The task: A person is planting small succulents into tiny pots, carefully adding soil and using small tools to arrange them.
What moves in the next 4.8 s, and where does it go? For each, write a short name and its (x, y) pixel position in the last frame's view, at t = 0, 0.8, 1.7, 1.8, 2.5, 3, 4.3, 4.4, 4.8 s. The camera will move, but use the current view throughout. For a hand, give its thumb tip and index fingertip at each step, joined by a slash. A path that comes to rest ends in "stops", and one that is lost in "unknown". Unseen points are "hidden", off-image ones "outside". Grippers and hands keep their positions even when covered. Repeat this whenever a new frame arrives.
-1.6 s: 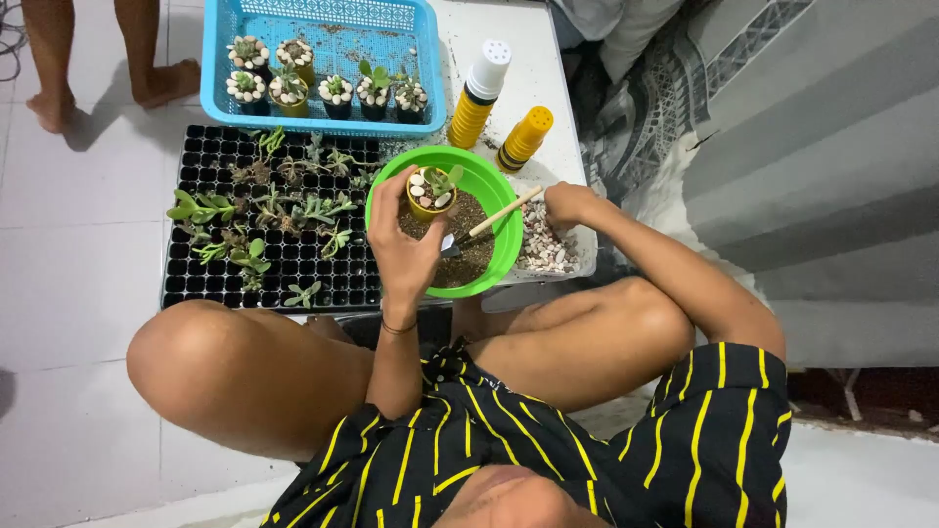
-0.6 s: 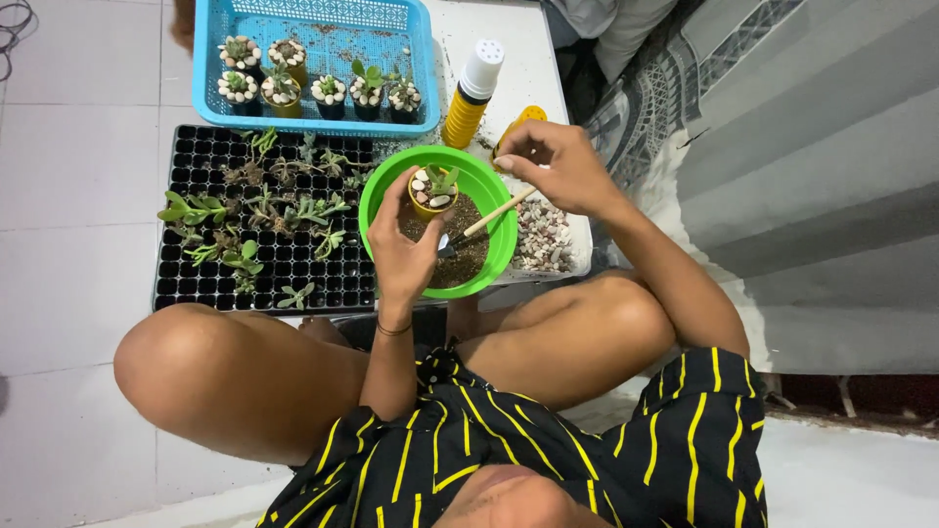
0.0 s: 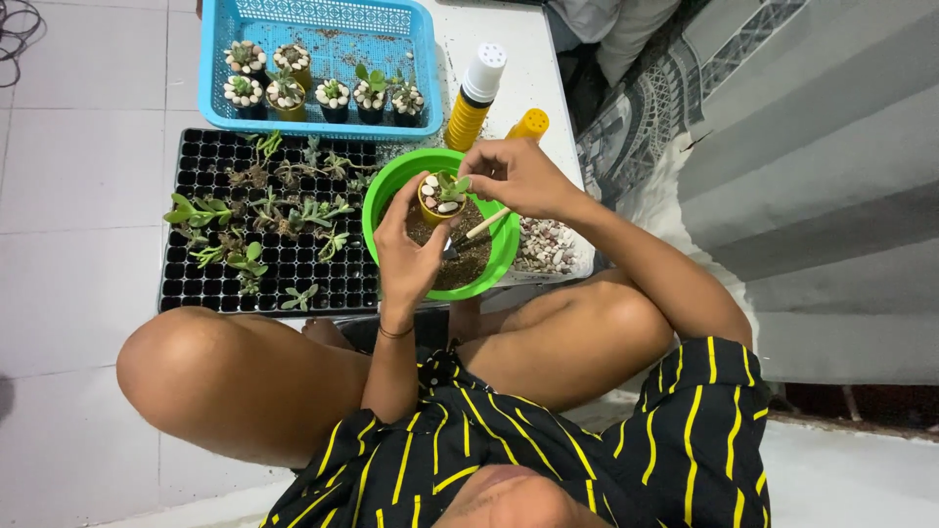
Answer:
yellow pot with succulent and pebbles: (440, 198) (443, 200) (426, 197) stops
left hand: (460, 220)/(426, 173) (460, 222)/(427, 172) (451, 216)/(412, 168) stops
right hand: (466, 183)/(463, 180) (460, 181)/(459, 175) (519, 132)/(500, 120) (567, 116)/(551, 101) (539, 217)/(543, 217) (544, 214)/(552, 220) (535, 233)/(547, 235) stops

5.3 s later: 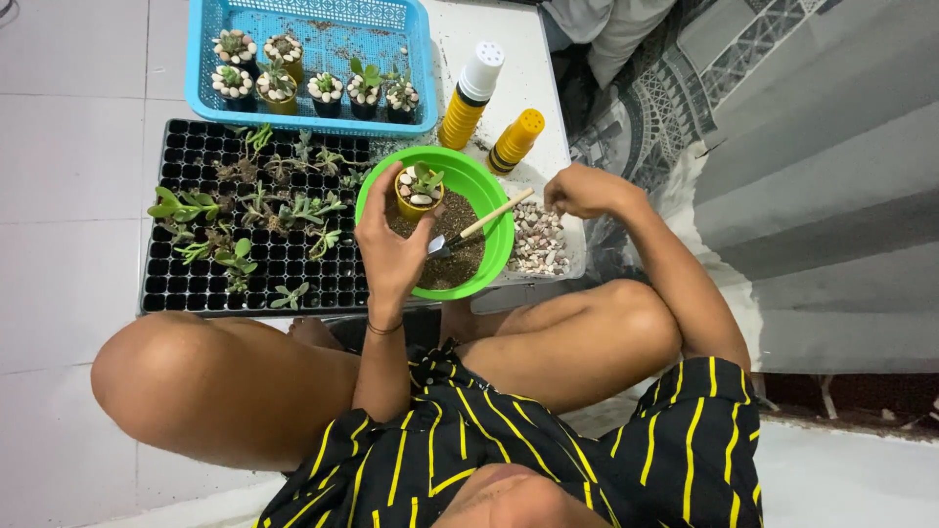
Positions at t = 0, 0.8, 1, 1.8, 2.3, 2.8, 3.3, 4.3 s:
yellow pot with succulent and pebbles: (418, 192) (432, 198) (436, 200) (433, 198) stops
left hand: (444, 211)/(399, 159) (453, 218)/(419, 168) (457, 220)/(421, 170) (451, 219)/(417, 168) stops
right hand: (559, 205)/(552, 209) (469, 185)/(463, 178) (459, 187)/(458, 179) (476, 144)/(478, 161) (557, 188)/(549, 190) (526, 247)/(537, 237) (532, 242)/(543, 240) (556, 204)/(558, 207)

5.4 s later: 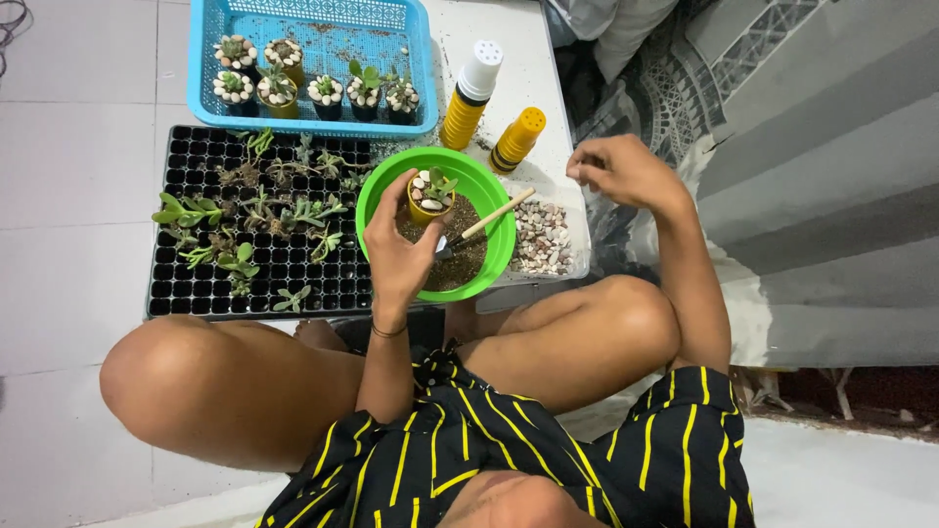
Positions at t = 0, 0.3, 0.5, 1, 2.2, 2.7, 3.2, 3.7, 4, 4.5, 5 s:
small pale pebble: (574, 172) (570, 159) (571, 176) (557, 165) (473, 182) (461, 187) (459, 189) hidden hidden hidden hidden
right hand: (577, 175)/(573, 177) (571, 160)/(563, 161) (577, 175)/(572, 179) (563, 170)/(559, 169) (474, 186)/(470, 178) (466, 187)/(459, 183) (468, 190)/(458, 185) (487, 158)/(467, 154) (520, 169)/(509, 169) (568, 199)/(564, 202) (567, 194)/(562, 204)

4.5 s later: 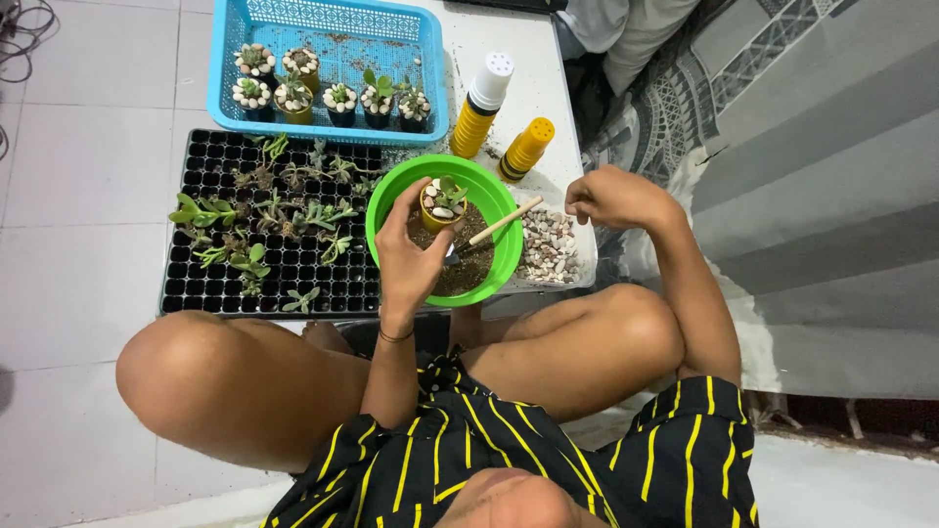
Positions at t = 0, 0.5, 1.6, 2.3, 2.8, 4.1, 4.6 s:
yellow pot with succulent and pebbles: (442, 205) (441, 205) (454, 209) (382, 29) (323, 36) (330, 70) (330, 70)
left hand: (464, 225)/(428, 175) (463, 224)/(431, 176) (466, 235)/(419, 168) (472, 241)/(448, 185) (468, 266)/(462, 211) (444, 232)/(433, 198) (450, 221)/(441, 191)
right hand: (576, 207)/(572, 210) (576, 202)/(570, 212) (460, 238)/(452, 142) (377, 37)/(392, 12) (332, 42)/outside (426, 29)/(437, 0) (533, 143)/(538, 113)

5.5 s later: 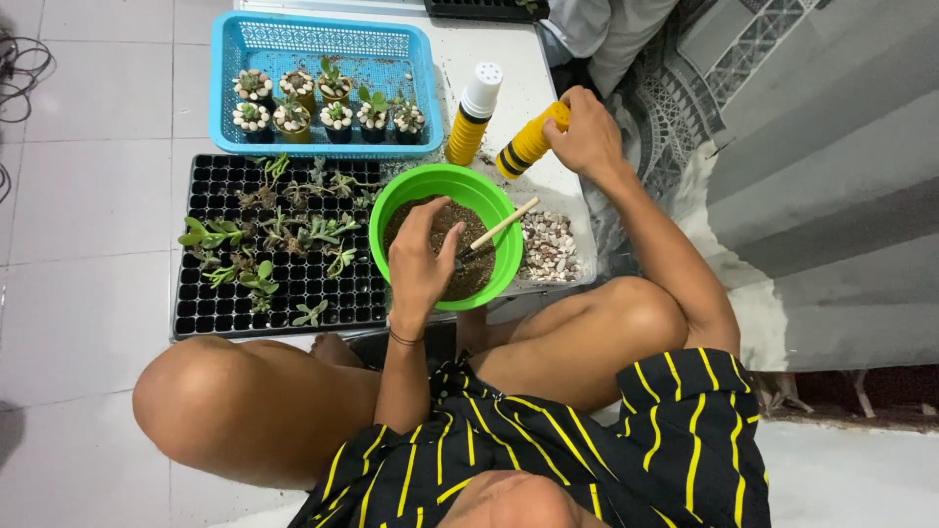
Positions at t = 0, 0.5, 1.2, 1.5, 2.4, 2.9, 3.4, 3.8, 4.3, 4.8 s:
short stack of yellow and black pots: (533, 141) (547, 134) (484, 205) (488, 215) (476, 220) (477, 218) (488, 220) (542, 172) (557, 142) (536, 141)
small yellow plastic pot: (556, 117) (578, 112) (506, 172) (508, 175) (515, 148) (545, 197) (543, 202) (591, 180) (597, 162) (568, 161)
left hand: (459, 229)/(446, 201) (460, 227)/(442, 196) (502, 246)/(465, 183) (507, 266)/(480, 193) (484, 250)/(459, 192) (486, 249)/(463, 190) (499, 254)/(473, 192) (486, 241)/(435, 173) (395, 208)/(363, 181) (383, 210)/(353, 184)
right hand: (552, 122)/(567, 107) (584, 99)/(589, 110) (508, 151)/(504, 169) (504, 154)/(504, 173) (527, 128)/(505, 127) (513, 164)/(486, 156) (508, 191)/(488, 177) (571, 143)/(538, 149) (581, 126)/(580, 129) (536, 144)/(556, 113)

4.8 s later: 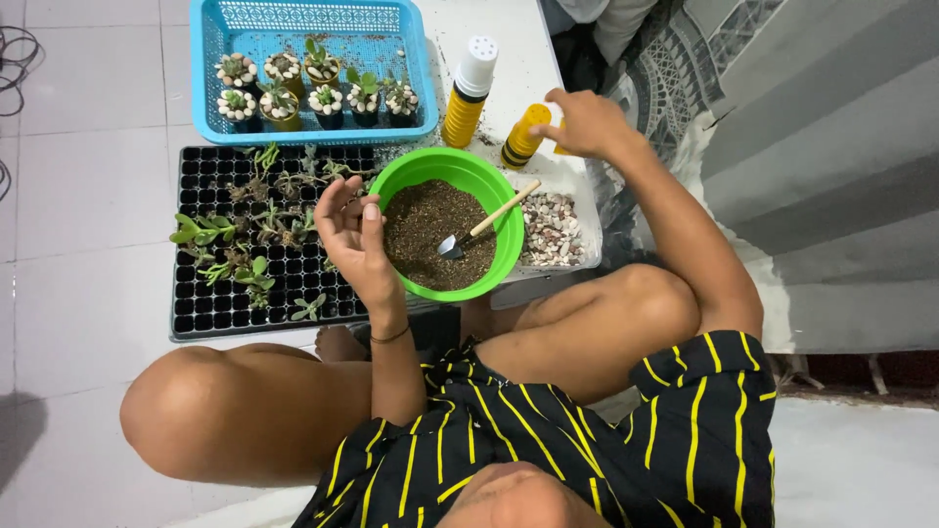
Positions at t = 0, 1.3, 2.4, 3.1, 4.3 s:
small yellow plastic pot: (565, 148) (380, 196) (388, 196) (437, 215) (422, 205)
mini trowel with wooden handle: (489, 221) (471, 224) (470, 205) (480, 173) (505, 162)
left hand: (372, 207)/(341, 181) (412, 204)/(354, 176) (415, 205)/(365, 172) (454, 230)/(428, 187) (441, 223)/(413, 186)
right hand: (532, 132)/(552, 98) (485, 206)/(484, 212) (505, 187)/(486, 184) (508, 164)/(493, 148) (525, 154)/(516, 152)

